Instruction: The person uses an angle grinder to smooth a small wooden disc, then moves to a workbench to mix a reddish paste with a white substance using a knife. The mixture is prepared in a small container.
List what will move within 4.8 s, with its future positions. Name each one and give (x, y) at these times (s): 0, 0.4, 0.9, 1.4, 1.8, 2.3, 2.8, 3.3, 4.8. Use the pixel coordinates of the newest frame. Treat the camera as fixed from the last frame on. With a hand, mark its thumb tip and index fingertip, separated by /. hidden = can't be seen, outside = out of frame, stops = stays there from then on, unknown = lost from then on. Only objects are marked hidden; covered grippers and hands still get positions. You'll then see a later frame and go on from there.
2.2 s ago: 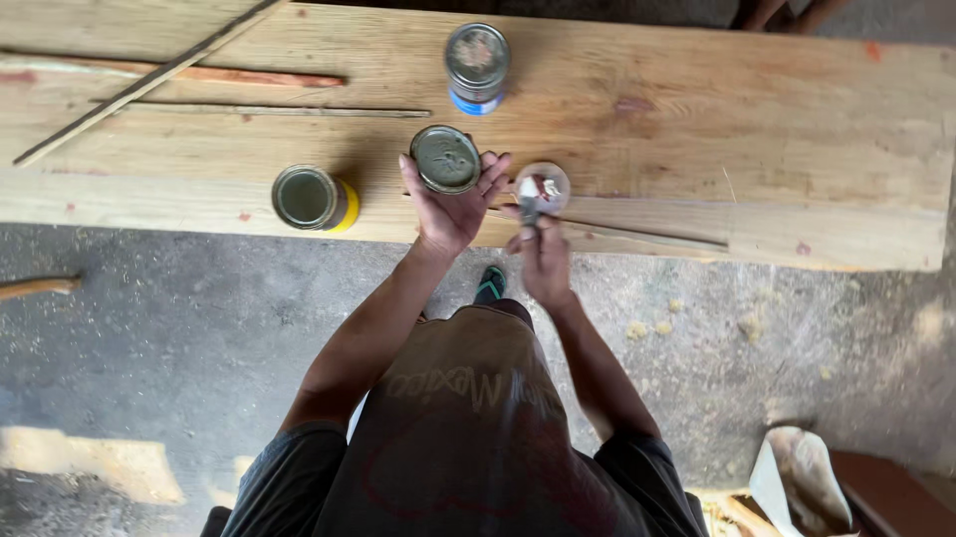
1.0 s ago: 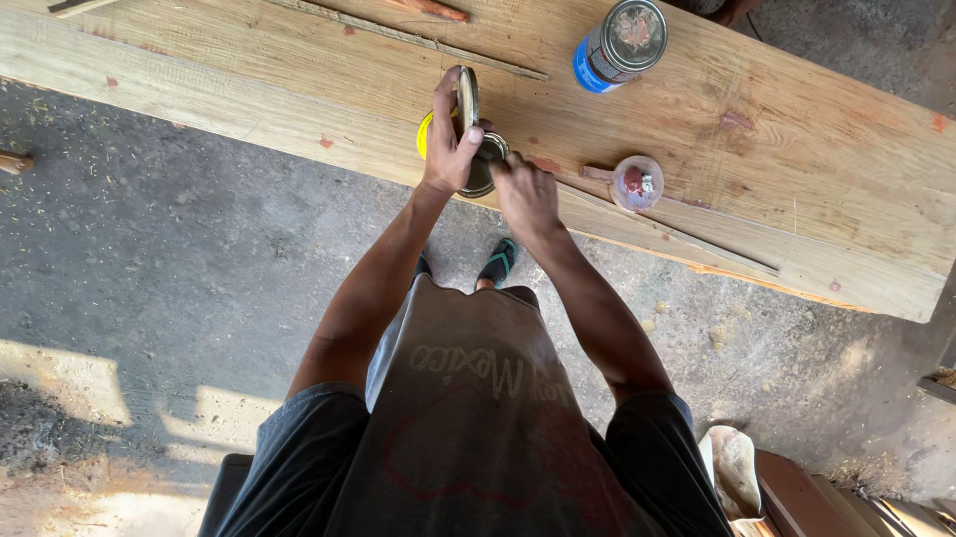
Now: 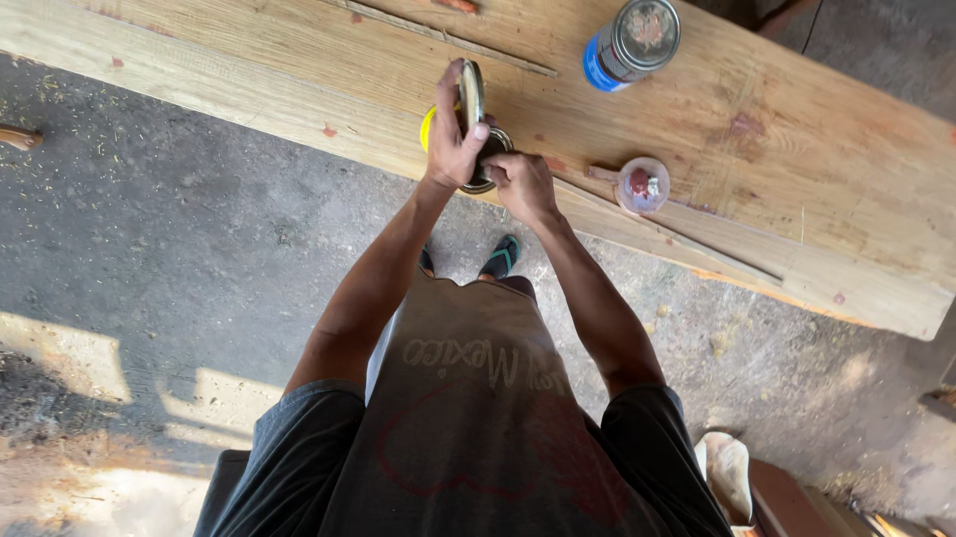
yellow metal can: (469, 149) (465, 147) (432, 143) stops
round metal can lid: (472, 95) (446, 76) (375, 87) (317, 139) (323, 183) (355, 196) (570, 224) (613, 227) (348, 94)
flat metal knife: (485, 167) (517, 172) (482, 155) (463, 151) (477, 149) (478, 132) (666, 225) (676, 210) (588, 196)
left hand: (484, 125)/(453, 63) (449, 86)/(413, 51) (369, 100)/(373, 78) (301, 151)/(330, 124) (291, 185)/(335, 164) (372, 215)/(345, 181) (578, 257)/(564, 194) (622, 258)/(606, 192) (337, 103)/(352, 64)
right hand: (491, 168)/(484, 161) (536, 178)/(532, 172) (509, 174)/(507, 182) (482, 178)/(482, 163) (488, 171)/(489, 146) (494, 171)/(491, 161) (674, 245)/(674, 235) (687, 226)/(687, 217) (609, 231)/(613, 211)

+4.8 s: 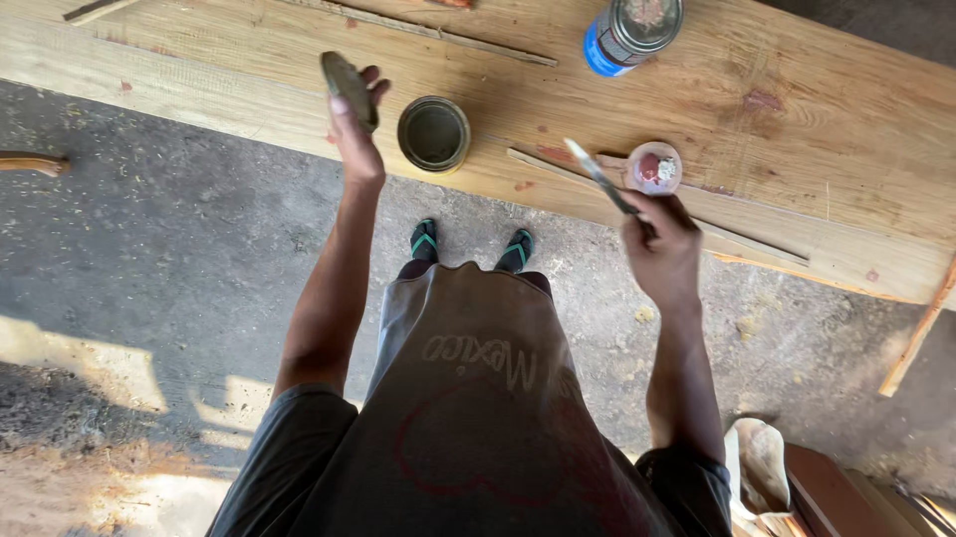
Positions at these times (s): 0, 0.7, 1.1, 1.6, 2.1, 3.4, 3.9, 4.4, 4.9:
yellow metal can: (433, 134) (463, 150) (471, 160) (469, 158) (453, 140) (431, 140) (450, 140) outside (558, 25)
round metal can lid: (350, 91) (467, 112) (475, 124) (469, 106) (418, 91) (361, 133) (451, 134) outside outside
flat metal knife: (600, 178) (477, 173) (485, 179) (478, 182) (491, 173) (489, 164) (650, 239) (740, 234) (712, 202)
left hand: (338, 101)/(352, 60) (463, 154)/(472, 90) (468, 167)/(479, 97) (457, 145)/(472, 83) (394, 101)/(424, 69) (387, 161)/(350, 95) (464, 176)/(472, 96) (590, 7)/outside (618, 171)/(630, 142)
right hand: (625, 213)/(627, 192) (481, 181)/(478, 173) (490, 180)/(489, 178) (501, 188)/(497, 186) (494, 199)/(504, 186) (491, 194)/(490, 197) (639, 271)/(634, 263) (731, 261)/(721, 255) (717, 229)/(708, 222)

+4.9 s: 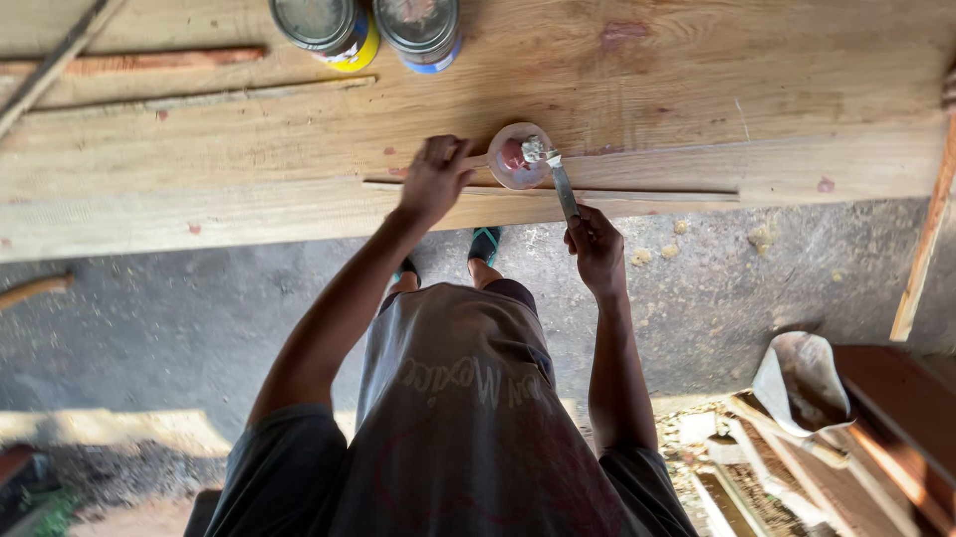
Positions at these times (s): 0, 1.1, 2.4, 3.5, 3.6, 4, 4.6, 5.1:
flat metal knife: (563, 189) (304, 220) (338, 209) (327, 217) (293, 223) (310, 205) (287, 223) (306, 215)
small plastic cup with handle: (521, 155) (300, 209) (313, 201) stops
left hand: (472, 176)/(468, 145) (280, 241)/(268, 232) (283, 232)/(275, 225) stops
right hand: (573, 219)/(568, 210) (337, 238)/(318, 224) (353, 217)/(350, 213) (343, 231)/(330, 223) (326, 236)/(316, 233) (326, 223)/(323, 224) (321, 233)/(313, 230) (333, 209)/(331, 216)

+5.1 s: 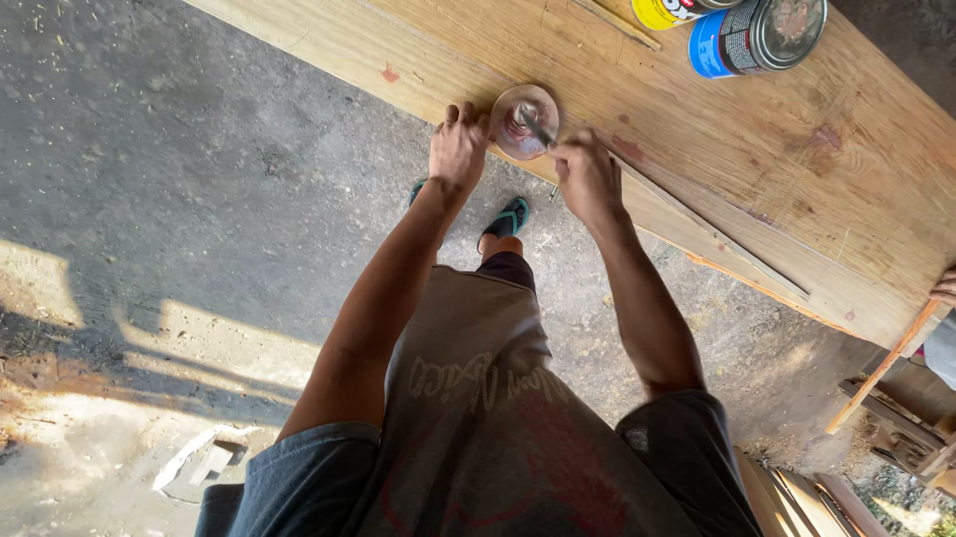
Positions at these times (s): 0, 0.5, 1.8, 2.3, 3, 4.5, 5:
flat metal knife: (539, 133) (536, 134) (535, 139) (557, 139) (567, 130) (537, 139) (532, 139)

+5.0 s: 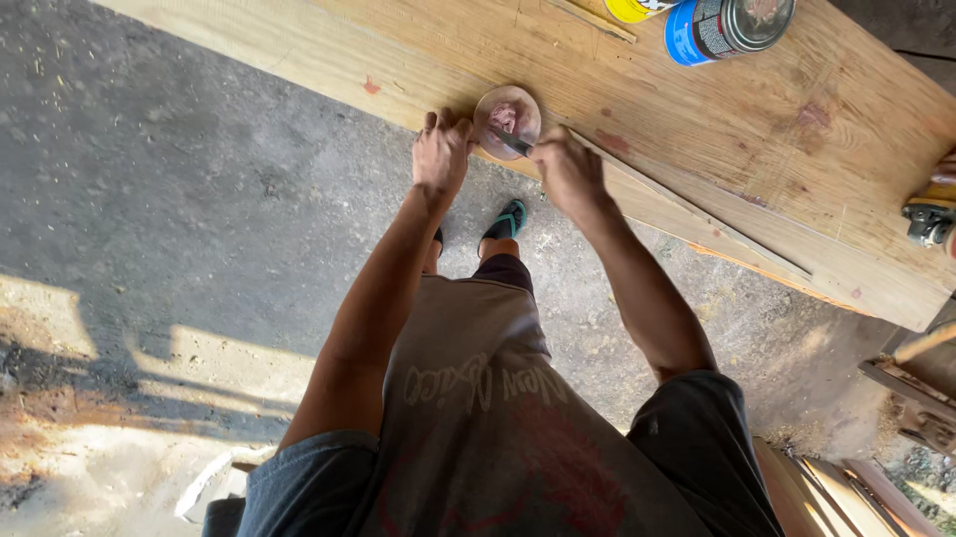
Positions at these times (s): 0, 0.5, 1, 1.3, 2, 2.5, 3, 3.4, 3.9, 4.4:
flat metal knife: (511, 142) (516, 137) (517, 132) (517, 137) (515, 140) (512, 141) (513, 130) (544, 105) (528, 146) (559, 150)
small plastic cup with handle: (506, 122) (505, 123) (507, 120) (506, 124) (507, 125) (506, 125) (507, 122) (509, 116) (509, 133) (519, 149)
left hand: (472, 142)/(465, 134) (473, 146)/(465, 138) (470, 141)/(463, 132) (469, 140)/(463, 135) (470, 141)/(463, 140) (470, 139)/(465, 129) (469, 141)/(463, 135) (471, 142)/(464, 135) (467, 143)/(467, 139) (477, 116)/(483, 114)
right hand: (550, 140)/(544, 148) (560, 148)/(551, 154) (554, 136)/(543, 141) (551, 144)/(546, 149) (553, 133)/(547, 146) (550, 140)/(540, 143) (553, 138)/(542, 138) (550, 129)/(545, 136) (556, 167)/(550, 167) (574, 165)/(575, 159)

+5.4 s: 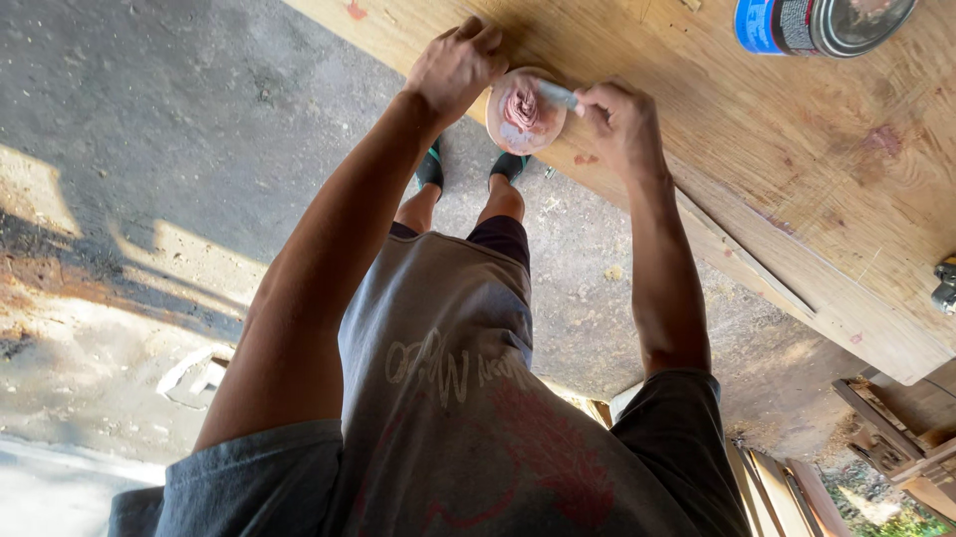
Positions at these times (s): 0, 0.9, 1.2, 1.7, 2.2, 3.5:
flat metal knife: (556, 95) (575, 130) (571, 121) (573, 136) (517, 145) (580, 129)
small plastic cup with handle: (526, 110) (538, 96) stops
left hand: (488, 68)/(494, 66) (489, 106)/(485, 104) (491, 105)/(486, 98) (492, 100)/(483, 97) (480, 99)/(483, 96) (474, 97)/(479, 91)
right hand: (577, 108)/(574, 100) (585, 153)/(589, 152) (590, 138)/(591, 132) (571, 164)/(571, 160) (526, 170)/(528, 160) (587, 148)/(585, 150)

